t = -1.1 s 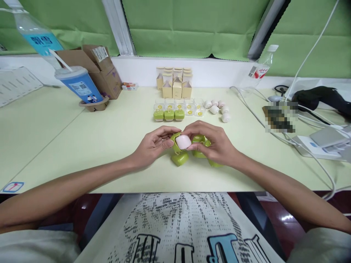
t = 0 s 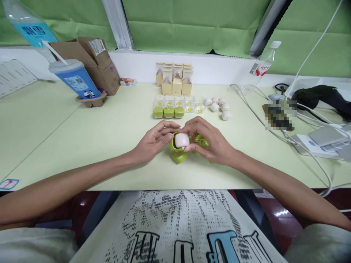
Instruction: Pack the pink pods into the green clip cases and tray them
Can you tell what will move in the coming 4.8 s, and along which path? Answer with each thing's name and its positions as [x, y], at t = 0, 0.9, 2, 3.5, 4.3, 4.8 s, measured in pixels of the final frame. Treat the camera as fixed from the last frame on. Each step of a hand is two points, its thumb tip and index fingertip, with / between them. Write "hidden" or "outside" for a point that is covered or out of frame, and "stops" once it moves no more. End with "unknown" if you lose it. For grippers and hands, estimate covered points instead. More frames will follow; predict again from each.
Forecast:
pale pink pod: [182, 140] [197, 125] [197, 131] hidden hidden hidden
green clip case: [174, 143] [190, 128] [191, 131] [195, 109] [189, 112] [189, 112]
left hand: [174, 136]/[179, 128] [194, 135]/[190, 131] [191, 136]/[187, 133] [152, 112]/[151, 105] [155, 112]/[154, 109] [158, 118]/[154, 109]
right hand: [183, 152]/[176, 134] [189, 135]/[190, 124] [190, 140]/[189, 127] [197, 115]/[192, 106] [190, 117]/[184, 105] [190, 115]/[186, 108]

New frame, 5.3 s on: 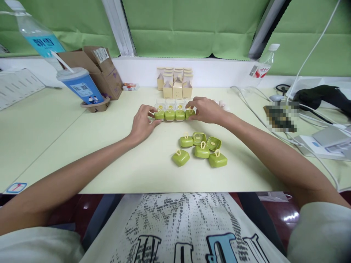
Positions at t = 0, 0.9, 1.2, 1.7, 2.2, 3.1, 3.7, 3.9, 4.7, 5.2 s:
left hand: [160, 121]/[156, 113] [162, 122]/[157, 112] [162, 121]/[157, 112] [161, 121]/[156, 112] [164, 122]/[164, 120] [160, 121]/[162, 119] [160, 121]/[162, 118] [160, 121]/[162, 119] [164, 123]/[166, 121] [164, 123]/[166, 121]
right hand: [189, 118]/[186, 109] [190, 114]/[186, 110] [192, 110]/[188, 110] [191, 110]/[189, 107] [217, 89]/[217, 92] [193, 110]/[193, 112] [192, 109]/[190, 110] [191, 107]/[190, 107] [190, 117]/[189, 112] [192, 110]/[190, 111]

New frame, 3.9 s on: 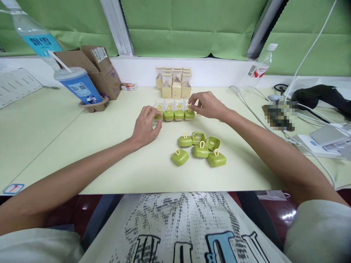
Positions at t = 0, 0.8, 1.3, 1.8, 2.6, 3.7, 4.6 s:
pale pink pod: [221, 103] [221, 103] [221, 103] [221, 103] [221, 103] [184, 139] [185, 144]
green clip case: [180, 157] [180, 157] [180, 157] [180, 157] [181, 157] [176, 140] [176, 144]
left hand: [159, 120]/[161, 118] [163, 122]/[165, 121] [163, 122]/[165, 121] [163, 123]/[165, 121] [179, 165]/[188, 153] [183, 152]/[179, 132] [183, 155]/[180, 137]
right hand: [190, 106]/[189, 107] [190, 117]/[189, 112] [191, 109]/[189, 111] [190, 109]/[188, 109] [218, 104]/[219, 101] [188, 146]/[185, 136] [195, 145]/[181, 139]

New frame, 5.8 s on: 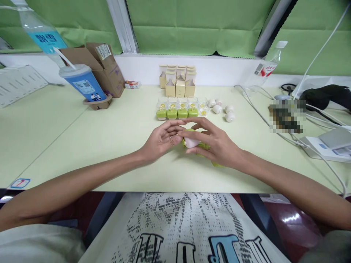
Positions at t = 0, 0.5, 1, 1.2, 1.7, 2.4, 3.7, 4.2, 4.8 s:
pale pink pod: [191, 142] [187, 121] [186, 123] [184, 123] [192, 111] hidden hidden hidden hidden
green clip case: [185, 139] [181, 118] [182, 119] [181, 117] [199, 111] [205, 101] [202, 112] stops
pale pink pod: [230, 117] [230, 117] [230, 117] [230, 117] hidden hidden hidden [229, 117] [202, 110]
green clip case: [188, 140] [188, 140] [188, 140] [188, 140] [188, 140] [188, 140] [188, 140] [183, 143] [178, 132]
left hand: [182, 139]/[186, 125] [181, 122]/[186, 111] [177, 129]/[186, 112] [176, 128]/[186, 114] [186, 137]/[190, 110] [178, 133]/[188, 120] [181, 132]/[186, 127] [181, 143]/[197, 132] [178, 128]/[182, 121]
right hand: [186, 150]/[177, 135] [180, 127]/[182, 120] [182, 127]/[179, 125] [182, 128]/[174, 119] [197, 119]/[192, 106] [202, 107]/[205, 96] [202, 115]/[201, 104] [224, 119]/[226, 109] [201, 115]/[201, 104]

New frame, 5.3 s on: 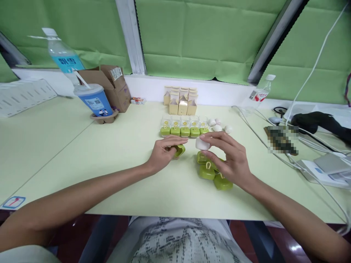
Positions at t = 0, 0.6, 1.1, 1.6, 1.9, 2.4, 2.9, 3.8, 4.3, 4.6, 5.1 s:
pale pink pod: [202, 143] [195, 152] [195, 152] [194, 155] [197, 153] [193, 155] [192, 153] [194, 152] hidden hidden hidden
green clip case: [178, 150] [186, 152] [187, 153] [188, 155] [191, 154] [191, 149] [192, 148] [193, 150] [172, 142] [168, 139] [167, 137]
left hand: [176, 148]/[188, 141] [192, 161]/[191, 145] [192, 163]/[194, 143] [193, 167]/[196, 147] [194, 162]/[192, 145] [191, 157]/[193, 144] [189, 157]/[195, 144] [196, 154]/[197, 145] [174, 150]/[177, 141] [168, 144]/[169, 139] [167, 142]/[169, 136]
right hand: [204, 150]/[199, 139] [199, 159]/[195, 150] [201, 154]/[190, 146] [193, 162]/[188, 146] [195, 161]/[187, 145] [192, 159]/[186, 150] [195, 155]/[187, 151] [196, 154]/[186, 145] [216, 136]/[207, 130] [218, 135]/[209, 134] [219, 135]/[211, 135]

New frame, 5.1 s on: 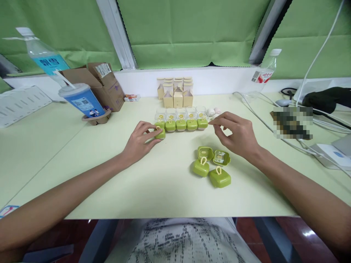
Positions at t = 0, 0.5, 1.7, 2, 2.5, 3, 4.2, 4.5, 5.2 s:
pale pink pod: [217, 118] [217, 118] [209, 123] [191, 141] [185, 150] [185, 154] [187, 154] [188, 154] [189, 152]
green clip case: [201, 168] [201, 168] [182, 153] [177, 143] [176, 151] [177, 156] [181, 155] [182, 154] [184, 147]
left hand: [161, 139]/[164, 132] [161, 139]/[162, 128] [184, 163]/[194, 148] [183, 154]/[180, 136] [186, 165]/[182, 143] [186, 172]/[180, 149] [185, 158]/[187, 146] [183, 161]/[189, 143] [189, 156]/[188, 138]
right hand: [217, 125]/[207, 127] [226, 121]/[227, 111] [205, 131]/[207, 116] [193, 148]/[191, 135] [188, 153]/[186, 147] [188, 157]/[186, 152] [184, 159]/[181, 158] [183, 159]/[183, 155] [192, 151]/[179, 143]

